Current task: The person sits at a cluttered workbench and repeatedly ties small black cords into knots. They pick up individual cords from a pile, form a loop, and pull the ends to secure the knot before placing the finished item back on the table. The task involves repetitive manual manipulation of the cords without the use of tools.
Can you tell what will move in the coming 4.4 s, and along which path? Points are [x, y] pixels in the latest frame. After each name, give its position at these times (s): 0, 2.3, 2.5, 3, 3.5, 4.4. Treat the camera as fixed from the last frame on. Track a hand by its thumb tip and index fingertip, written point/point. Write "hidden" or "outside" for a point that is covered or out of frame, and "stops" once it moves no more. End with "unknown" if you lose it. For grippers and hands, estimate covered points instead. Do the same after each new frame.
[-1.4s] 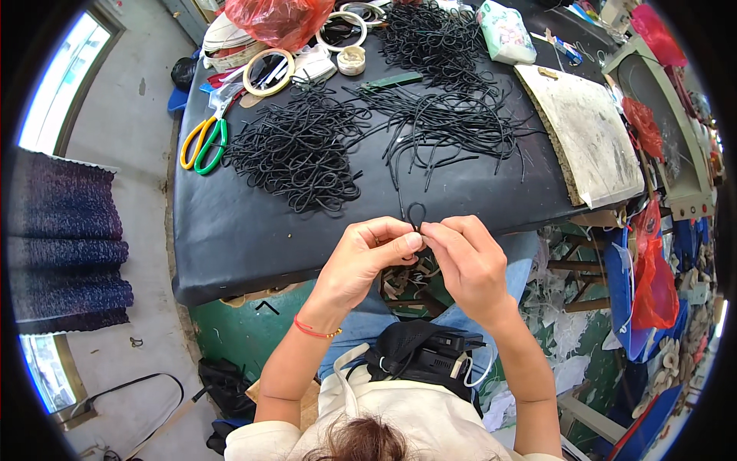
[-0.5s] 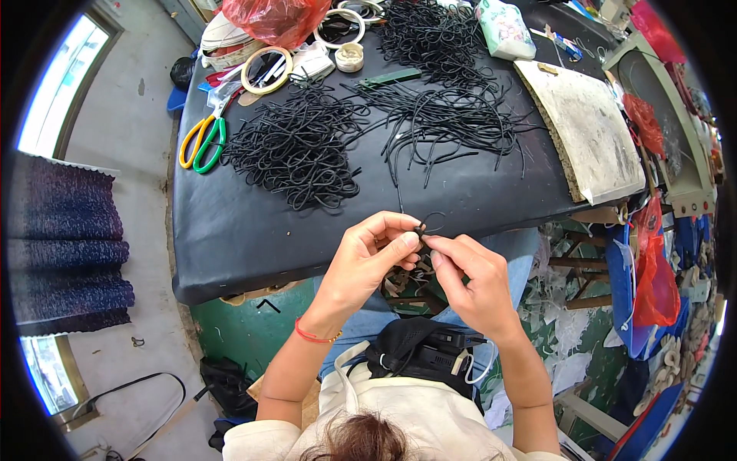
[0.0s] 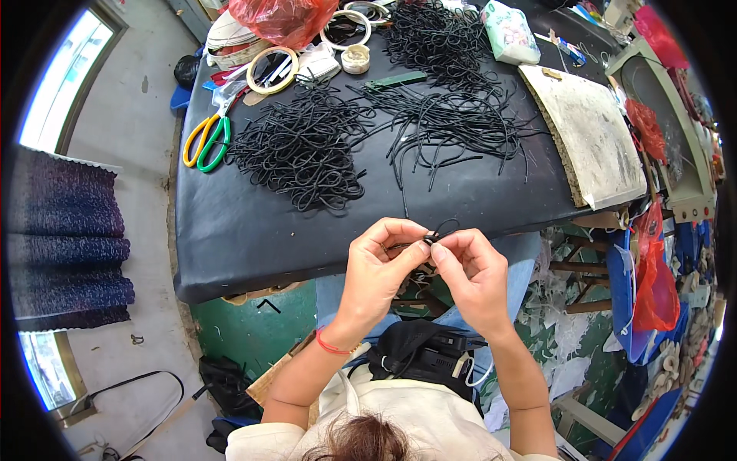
black cord: [433, 236] [440, 265] [451, 265] [449, 252] [440, 244] [432, 241]
left hand: [425, 241]/[424, 230] [443, 276]/[445, 265] [446, 279]/[450, 266] [448, 264]/[448, 255] [435, 248]/[435, 247] [425, 246]/[424, 238]
right hand: [438, 250]/[440, 249] [450, 235]/[458, 262] [455, 228]/[464, 255] [450, 234]/[448, 239] [464, 219]/[451, 227] [440, 249]/[434, 245]

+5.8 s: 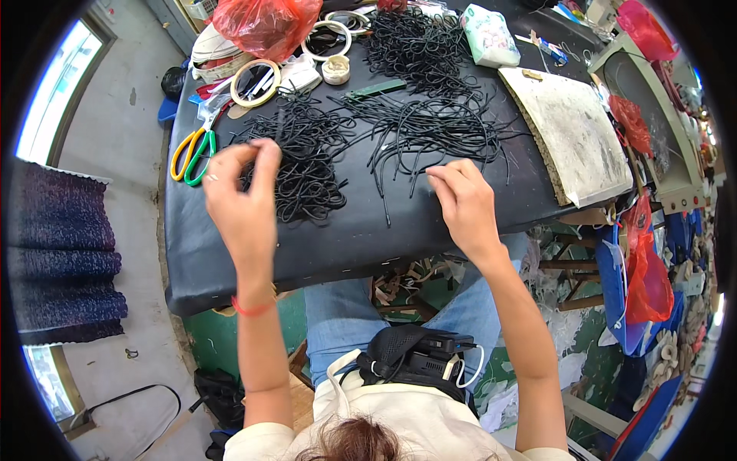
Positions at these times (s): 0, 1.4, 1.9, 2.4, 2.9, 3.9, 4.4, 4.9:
black cord: hidden [374, 217] [375, 236] [390, 233] [405, 248] [409, 238] [418, 268] [419, 264]
left hand: [282, 154]/[271, 150] [381, 234]/[391, 230] [356, 216]/[371, 214] [387, 239]/[399, 244] [396, 260]/[405, 245] [401, 251]/[399, 238] [413, 280]/[411, 265] [416, 273]/[414, 278]
right hand: [435, 182]/[433, 174] [406, 225]/[404, 217] [412, 245]/[410, 233] [413, 247]/[410, 231] [422, 235]/[421, 230] [409, 246]/[420, 245] [416, 236]/[417, 244] [439, 219]/[434, 225]

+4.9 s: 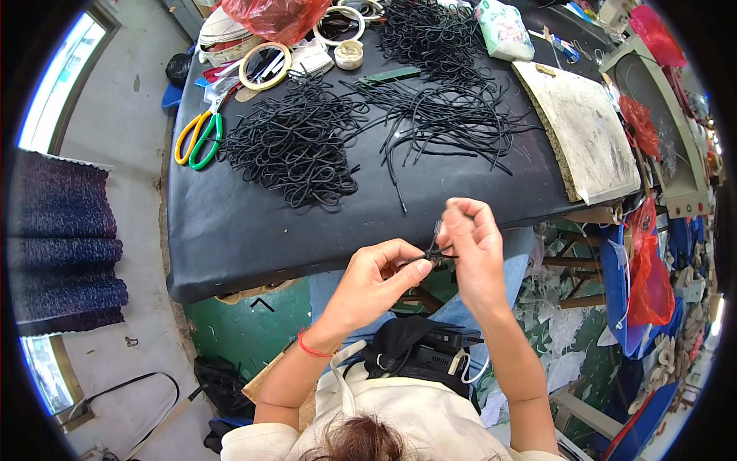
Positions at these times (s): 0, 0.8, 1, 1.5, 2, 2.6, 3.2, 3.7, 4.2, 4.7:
black cord: [433, 254] [439, 250] [438, 249] [423, 230] [414, 235] [425, 241] [414, 231] [439, 250] [434, 241] [430, 237]
left hand: [429, 262]/[427, 267] [436, 267]/[436, 264] [433, 264]/[435, 259] [421, 237]/[422, 240] [411, 232]/[412, 240] [425, 250]/[436, 249] [414, 237]/[424, 227] [434, 256]/[438, 244] [425, 243]/[429, 234] [388, 208]/[420, 229]
right hand: [455, 208]/[448, 214] [447, 218]/[453, 244] [442, 213]/[449, 240] [436, 239]/[428, 235] [428, 253]/[415, 236] [439, 227]/[423, 230] [464, 207]/[442, 210] [448, 230]/[448, 232] [452, 218]/[442, 235] [474, 204]/[436, 228]

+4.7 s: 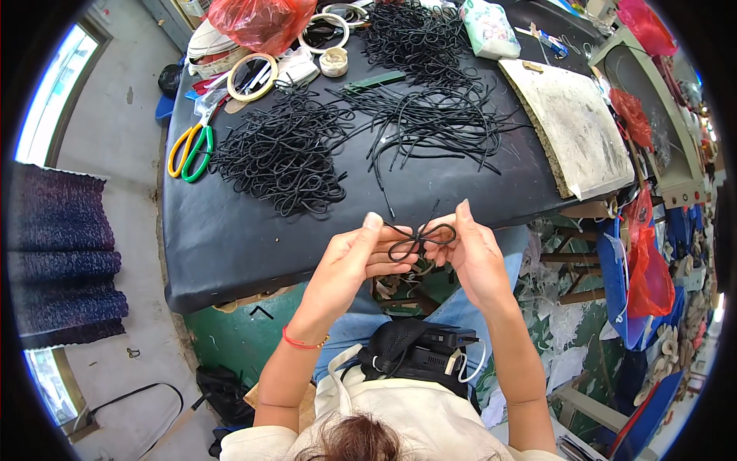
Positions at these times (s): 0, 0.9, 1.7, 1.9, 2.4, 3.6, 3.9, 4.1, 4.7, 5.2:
black cord: hidden hidden [411, 208] [409, 224] [397, 223] [406, 243] [431, 230] [410, 229] [404, 230] [408, 255]
left hand: [375, 213]/[409, 233] [319, 153]/[303, 131] [401, 214]/[412, 212] [395, 238]/[404, 235] [390, 215]/[402, 212] [397, 233]/[398, 228] [414, 236]/[421, 221] [403, 232]/[414, 224] [392, 238]/[394, 225] [410, 265]/[412, 250]
right hand: [460, 205]/[424, 230] [433, 142]/[437, 139] [451, 196]/[451, 181] [456, 196]/[459, 183] [420, 224]/[410, 210] [442, 240]/[434, 232] [446, 236]/[437, 232] [431, 248]/[420, 242] [410, 240]/[412, 240] [413, 243]/[414, 239]

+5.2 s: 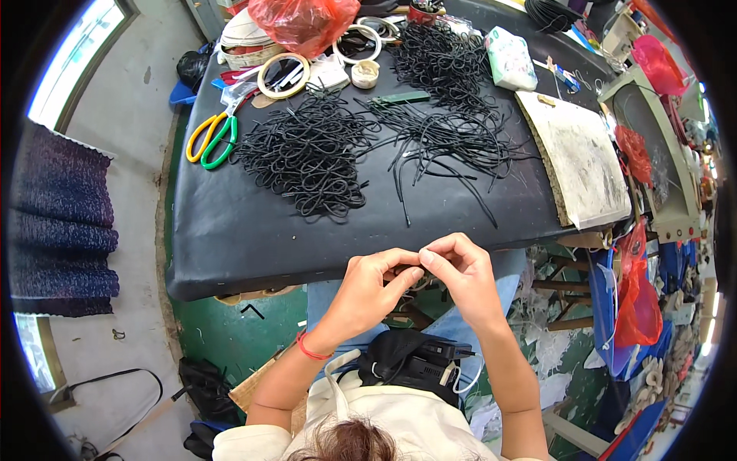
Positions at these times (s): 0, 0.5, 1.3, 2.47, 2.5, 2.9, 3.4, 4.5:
black cord: [419, 266] [433, 275] [431, 276] [430, 266] [428, 262] [429, 266] [429, 261] [431, 270]
left hand: [420, 275]/[422, 262] [425, 285]/[423, 277] [433, 286]/[432, 280] [426, 277]/[430, 275] [423, 274]/[427, 273] [423, 274]/[424, 274] [424, 264]/[423, 269] [429, 268]/[435, 275]
right hand: [425, 255]/[426, 251] [450, 238]/[441, 263] [442, 249]/[442, 265] [440, 246]/[442, 262] [440, 246]/[440, 259] [437, 268]/[435, 265] [437, 274]/[430, 268] [448, 247]/[437, 256]

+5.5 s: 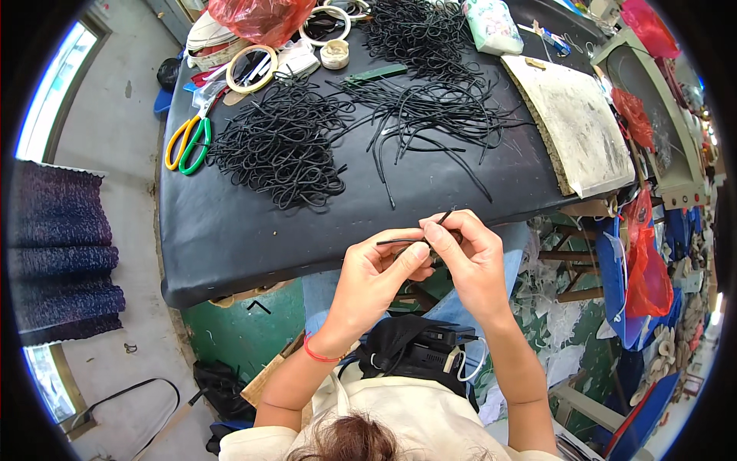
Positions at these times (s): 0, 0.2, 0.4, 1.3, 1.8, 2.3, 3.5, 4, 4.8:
black cord: [424, 241] [432, 252] [424, 255] [354, 183] hidden hidden hidden hidden hidden
black cord: [461, 161] [461, 161] [461, 161] [461, 161] [451, 104] [414, 204] [406, 217] [419, 234] [406, 227]
left hand: [423, 248]/[429, 238] [427, 264]/[429, 251] [414, 263]/[419, 252] [343, 182]/[346, 188] [350, 130]/[345, 97] [399, 210]/[407, 214] [402, 221]/[413, 224] [413, 246]/[421, 238] [403, 237]/[399, 224]
right hand: [434, 227]/[431, 232] [434, 224]/[435, 231] [444, 226]/[435, 240] [438, 179]/[433, 188] [454, 115]/[453, 109] [459, 196]/[462, 179] [426, 231]/[422, 215] [441, 225]/[441, 219] [413, 239]/[423, 239]

